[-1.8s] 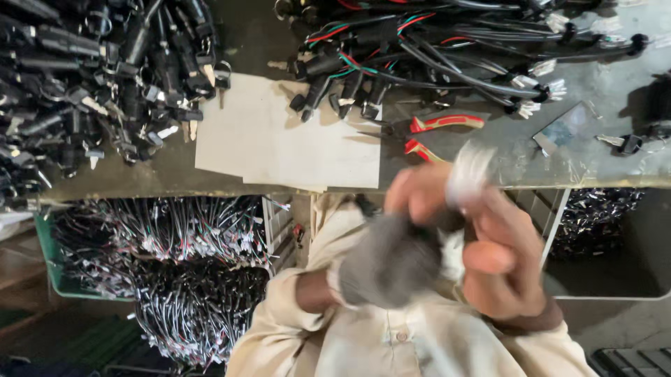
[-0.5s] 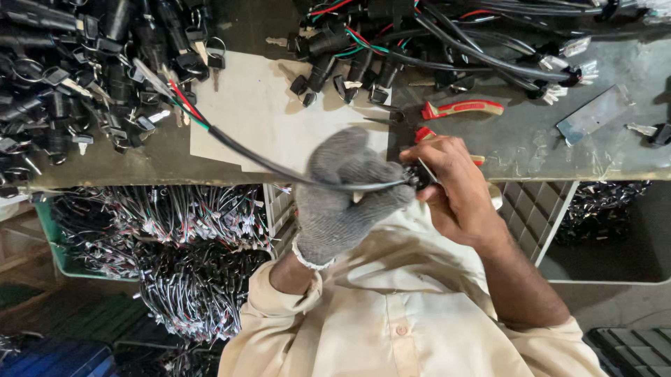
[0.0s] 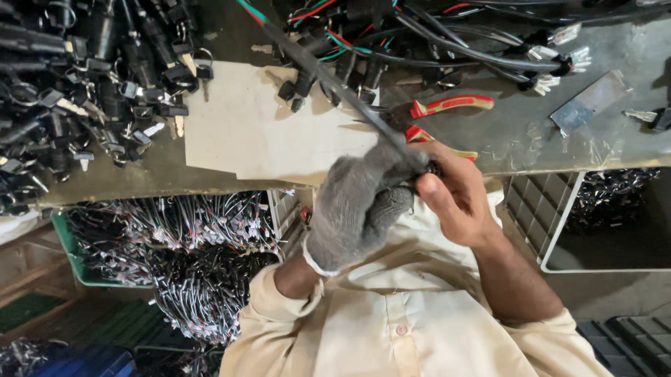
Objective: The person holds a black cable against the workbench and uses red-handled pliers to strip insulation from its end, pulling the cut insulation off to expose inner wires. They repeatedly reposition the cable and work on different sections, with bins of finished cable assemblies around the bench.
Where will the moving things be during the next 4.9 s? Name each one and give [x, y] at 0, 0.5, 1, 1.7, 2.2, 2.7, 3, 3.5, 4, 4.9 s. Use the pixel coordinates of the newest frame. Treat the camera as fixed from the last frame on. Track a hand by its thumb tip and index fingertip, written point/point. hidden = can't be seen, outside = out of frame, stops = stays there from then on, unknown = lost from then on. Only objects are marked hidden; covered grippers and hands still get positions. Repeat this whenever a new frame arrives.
red-handled needle-nose pliers: [421, 119] [421, 119] [421, 119] [430, 115] [433, 157] [429, 167] [426, 179] [431, 183] [433, 188] [431, 118]
black ignition switch with cable: [351, 102] [322, 165] [317, 179] [403, 91] [461, 141] [443, 126] [447, 119] [462, 112] [485, 197] hidden
left hand: [409, 190]/[398, 143] [404, 216]/[416, 181] [407, 235]/[411, 216] [372, 180]/[379, 156] [375, 194]/[382, 149] [387, 232]/[380, 182] [392, 200]/[374, 150] [378, 202]/[376, 157] [410, 259]/[423, 187] [197, 119]/[100, 87]
right hand: [423, 181]/[404, 158] [409, 204]/[389, 195] [418, 239]/[380, 203] [412, 136]/[445, 97] [427, 157]/[419, 133] [398, 171]/[423, 150] [412, 179]/[417, 157] [421, 184]/[430, 159] [396, 180]/[423, 171] [410, 80]/[417, 31]

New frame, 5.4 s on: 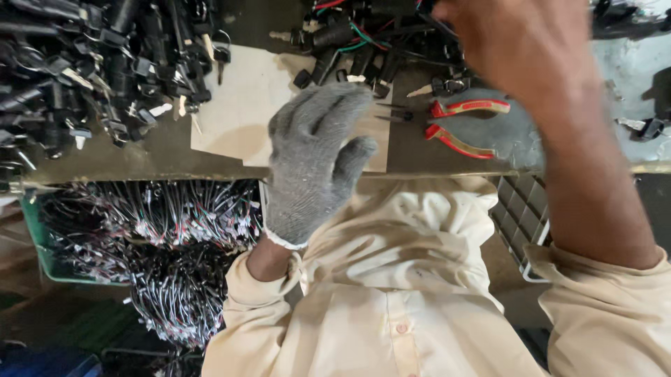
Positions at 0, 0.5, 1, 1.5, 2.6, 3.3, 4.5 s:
black ignition switch with cable: [432, 19] [465, 40] [358, 93] [334, 266] [477, 226] [321, 186] [317, 151]
left hand: [370, 144]/[361, 96] [431, 139]/[406, 72] [314, 196]/[337, 183] [388, 163]/[400, 153] [440, 233]/[441, 220] [381, 197]/[374, 167] [402, 206]/[413, 175]
right hand: [460, 13]/outside [454, 113]/[437, 89] [477, 71]/[484, 56] [371, 268]/[356, 257] outside/[640, 217] [417, 193]/[420, 161] [404, 198]/[385, 194]

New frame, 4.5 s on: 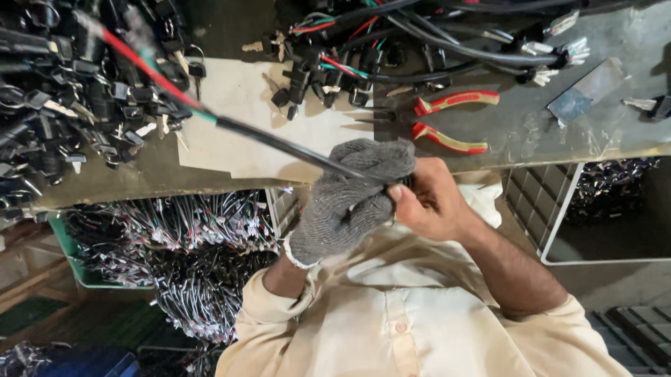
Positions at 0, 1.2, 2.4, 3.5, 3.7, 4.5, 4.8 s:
red-handled needle-nose pliers: [428, 118] [483, 125] [422, 182] [429, 193] [430, 194] [434, 117] [434, 117]
black ignition switch with cable: [304, 155] [440, 107] [457, 111] [490, 175] [496, 146] hidden hidden
black ignition switch with cable: hidden hidden hidden hidden hidden [395, 3] [382, 31]
left hand: [393, 207]/[402, 174] [371, 187]/[383, 161] [389, 207]/[369, 159] [394, 246]/[405, 177] [387, 229]/[387, 168] [298, 45]/[301, 9] [318, 95]/[305, 55]
right hand: [398, 195]/[380, 191] [461, 152]/[462, 105] [404, 179]/[419, 165] [403, 187]/[416, 164] [400, 190]/[410, 158] [396, 17]/outside [412, 34]/[402, 14]

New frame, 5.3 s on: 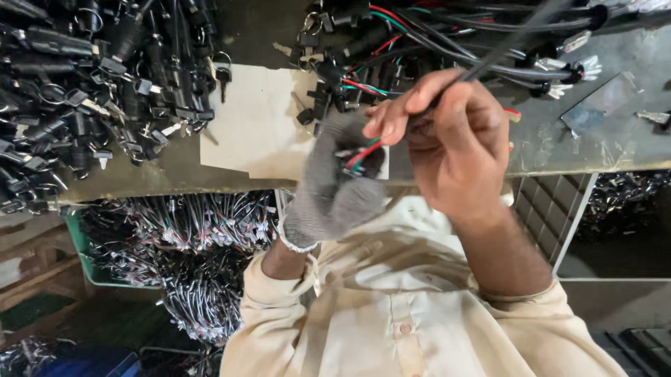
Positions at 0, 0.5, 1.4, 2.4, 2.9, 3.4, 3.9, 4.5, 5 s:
black ignition switch with cable: [446, 92] [487, 164] [360, 221] [469, 219] [462, 177] [309, 145] [289, 182] [285, 158] [397, 117]
left hand: [369, 160]/[362, 123] [345, 161]/[351, 148] [289, 193]/[291, 136] [469, 242]/[488, 229] [385, 205]/[422, 202] [386, 169]/[376, 142] [395, 189]/[380, 173] [399, 187]/[390, 167] [416, 200]/[417, 154]
right hand: [455, 107]/[416, 123] [491, 181]/[423, 182] [361, 229]/[374, 222] [532, 219]/[475, 185] [608, 134]/[629, 18] [404, 192]/[410, 147] [416, 190]/[409, 155] [412, 184]/[408, 156] [409, 193]/[411, 197]

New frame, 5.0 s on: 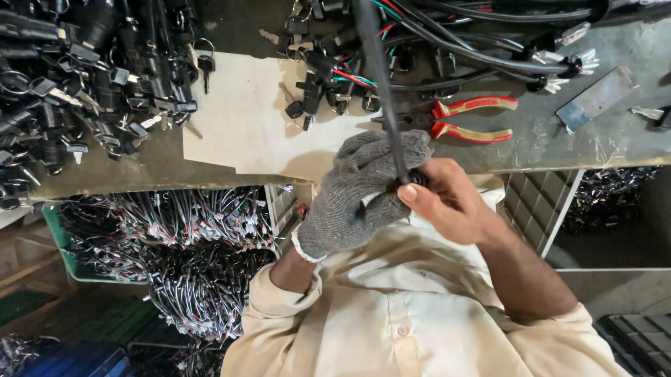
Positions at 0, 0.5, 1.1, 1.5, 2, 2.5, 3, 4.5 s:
red-handled needle-nose pliers: [448, 119] [448, 119] [446, 130] [431, 163] [429, 169] [420, 174] [426, 183] [417, 143]
black ignition switch with cable: [388, 110] [362, 130] [412, 93] [474, 147] [467, 150] [460, 125] [469, 113] hidden
black ignition switch with cable: [424, 88] [424, 88] [424, 88] [424, 88] [424, 88] [424, 88] [424, 88] [416, 76]
left hand: [407, 195]/[408, 148] [398, 215]/[404, 198] [353, 172]/[355, 139] [396, 212]/[390, 167] [376, 223]/[362, 179] [396, 215]/[376, 167] [379, 193]/[364, 154] [339, 117]/[289, 41]
right hand: [400, 188]/[401, 192] [400, 214]/[378, 183] [423, 149]/[459, 102] [417, 180]/[417, 145] [400, 176]/[420, 147] [410, 181]/[414, 157] [412, 186]/[426, 163] [395, 91]/[389, 72]

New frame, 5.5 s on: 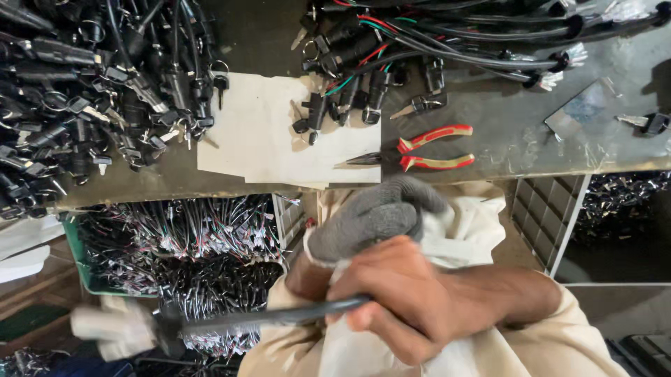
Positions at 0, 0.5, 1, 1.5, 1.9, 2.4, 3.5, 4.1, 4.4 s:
red-handled needle-nose pliers: [413, 154] [413, 154] [413, 154] [413, 154] [413, 154] [413, 154] [413, 154] [453, 143] [424, 171]
black ignition switch with cable: [330, 308] [329, 196] [500, 273] [353, 151] [324, 199] [300, 143] [322, 107] [405, 106] [457, 146]
left hand: [353, 184]/[366, 172] [380, 227]/[388, 212] [470, 299]/[470, 285] [382, 200]/[392, 181] [395, 202]/[369, 166] [395, 197]/[385, 165] [398, 198]/[400, 182] [370, 202]/[369, 177] [391, 218]/[399, 166]
right hand: [360, 310]/[351, 293] [386, 218]/[397, 190] [660, 273]/[556, 244] [401, 192]/[386, 162] [411, 188]/[405, 153] [407, 195]/[404, 160] [403, 197]/[397, 165] [442, 175]/[451, 133] [411, 178]/[420, 153]

